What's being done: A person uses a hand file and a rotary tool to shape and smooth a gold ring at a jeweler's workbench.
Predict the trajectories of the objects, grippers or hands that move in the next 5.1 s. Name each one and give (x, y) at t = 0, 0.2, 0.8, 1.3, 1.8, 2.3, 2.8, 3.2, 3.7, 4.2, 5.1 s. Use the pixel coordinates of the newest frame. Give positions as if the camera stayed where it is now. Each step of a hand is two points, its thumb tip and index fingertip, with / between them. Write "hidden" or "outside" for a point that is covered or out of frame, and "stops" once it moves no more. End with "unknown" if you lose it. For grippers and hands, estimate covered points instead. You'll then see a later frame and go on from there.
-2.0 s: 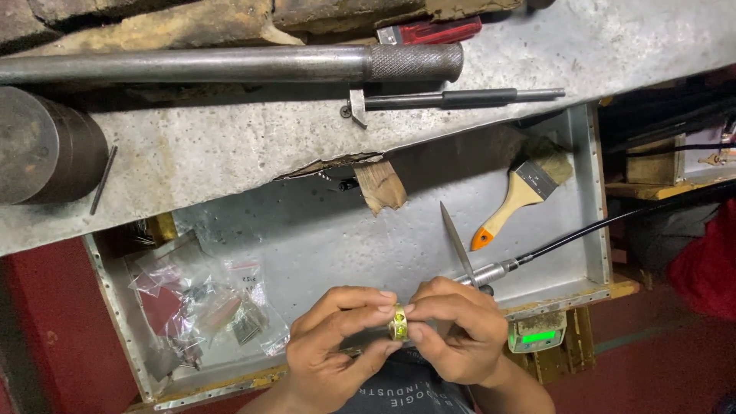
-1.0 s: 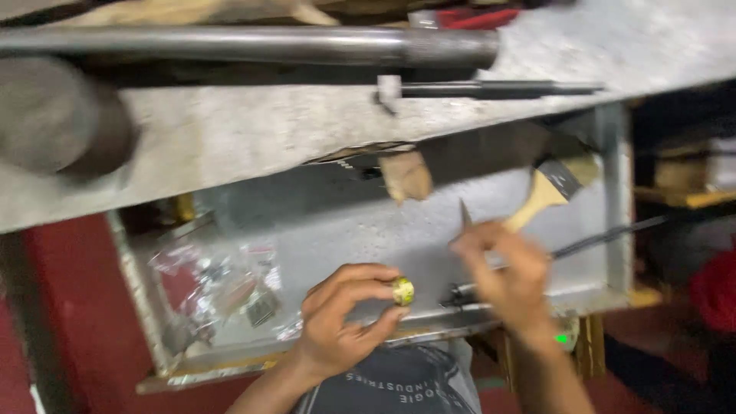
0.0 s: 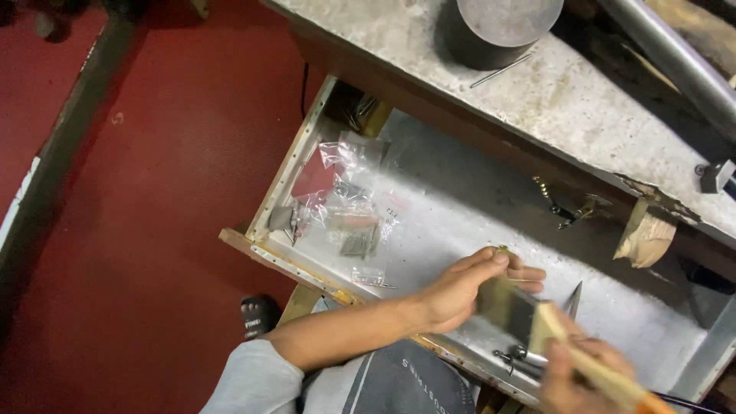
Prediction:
gold ring: (501, 252) (472, 259) (379, 222) (192, 228) (190, 218) (199, 220) (389, 262) (423, 268) (460, 275) stops
paintbrush with orange-tipped handle: (552, 334) (634, 335) (622, 335) stops
thin red sanding roll with white end: hidden hidden hidden hidden hidden hidden (436, 250) (529, 301) (506, 301) (501, 305) (473, 309)
bunch of clear plastic bags of bits: (354, 205) (354, 205) (354, 205) (357, 198) (368, 184) (376, 210) stops
left hand: (506, 258)/(520, 272) (480, 282)/(480, 279) (390, 249)/(370, 238) (222, 225)/(211, 237) (222, 215)/(210, 225) (228, 215)/(217, 226) (380, 280)/(384, 267) (451, 283)/(456, 287) (491, 309)/(497, 297) (455, 285)/(459, 267) (308, 255)/(304, 241)
right hand: (570, 339)/(590, 344) (619, 332)/(636, 316) (460, 280)/(462, 285) (274, 237)/(280, 218) (298, 224)/(304, 192) (278, 250)/(287, 253) (446, 259)/(449, 253) (536, 312)/(546, 315) (495, 314)/(507, 301) (515, 309)/(514, 320) (567, 395)/(579, 366)

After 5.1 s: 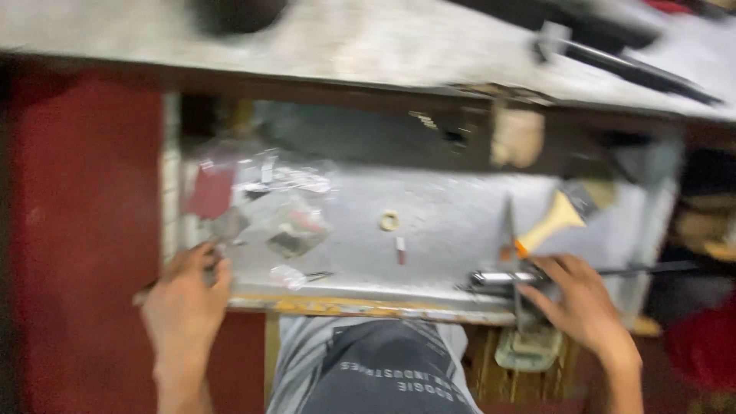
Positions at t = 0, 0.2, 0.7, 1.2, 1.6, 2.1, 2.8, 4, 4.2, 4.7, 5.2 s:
silver rotary tool handpiece: (506, 278) (512, 276) (564, 292) (504, 315) (484, 304) (487, 280) (452, 195) (473, 228) (476, 230) (488, 232) (501, 263)
black-handled chuck key: (492, 291) (492, 291) (492, 291) hidden hidden hidden (524, 295) (604, 221) (613, 224) (634, 241) (664, 291)
thick reddish sanding roll bit: hidden hidden hidden (424, 302) (425, 304) (437, 271) (413, 152) (475, 201) (480, 201) (499, 205) (515, 255)
left hand: (222, 262)/(213, 250) (275, 274)/(279, 255) (397, 318)/(403, 303) (425, 311)/(434, 288) (435, 316)/(441, 295) (448, 285)/(453, 265) (443, 184)/(470, 181) (497, 223)/(491, 244) (511, 228)/(496, 246) (529, 231)/(509, 250) (546, 270)/(523, 274)
right hand: (525, 290)/(529, 259) (528, 286)/(534, 261) (569, 313)/(596, 313) (517, 350)/(526, 312) (501, 338)/(505, 291) (505, 308)/(509, 266) (461, 291)/(469, 290) (603, 250)/(616, 219) (604, 254)/(619, 225) (624, 269)/(607, 236) (600, 311)/(622, 267)

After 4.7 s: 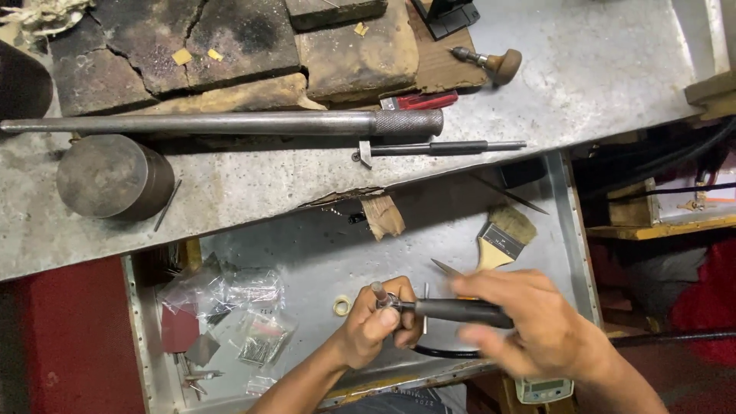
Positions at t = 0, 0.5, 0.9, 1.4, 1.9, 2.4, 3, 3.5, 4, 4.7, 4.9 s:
gold ring: (342, 306) (342, 306) (342, 306) (342, 306) (344, 301) (376, 339) (266, 330) (304, 297) (348, 253) (365, 250) (366, 249)
paintbrush with orange-tipped handle: (497, 251) (497, 251) (497, 251) (497, 251) (497, 251) (511, 263) (523, 278) (515, 266) stops
silver rotary tool handpiece: (391, 312) (414, 334) (424, 300) (423, 342) (489, 301) (489, 278) (517, 297) (523, 313) (438, 301) stops
black-handled chuck key: (451, 309) (472, 349) (514, 226) (459, 233) (459, 233) (499, 229) (527, 235) stops
pointed steel hand file: (453, 273) (453, 273) (453, 273) (453, 273) (459, 272) (464, 271) (495, 264) (505, 271) stops
thick reddish sanding roll bit: (381, 292) (413, 327) (382, 291) (357, 312) (434, 251) (477, 228) (510, 247) (487, 247) (383, 253) stops
bunch of clear plastic bags of bits: (241, 310) (241, 310) (241, 310) (241, 310) (241, 310) (241, 310) (236, 303) (218, 305) stops
left hand: (401, 312)/(407, 324) (433, 336)/(430, 339) (416, 299)/(432, 291) (390, 332)/(401, 307) (348, 314)/(343, 289) (372, 346)/(373, 338) (271, 338)/(266, 327) (304, 305)/(306, 290) (348, 268)/(346, 254) (362, 261)/(358, 248) (362, 260)/(358, 247)
right hand: (467, 327)/(454, 299) (468, 366)/(470, 324) (517, 242)/(519, 215) (443, 366)/(442, 315) (469, 309)/(476, 276) (475, 271)/(473, 256) (492, 293)/(501, 275) (503, 306)/(506, 280) (413, 300)/(419, 266) (405, 302)/(416, 267) (406, 300)/(419, 265)

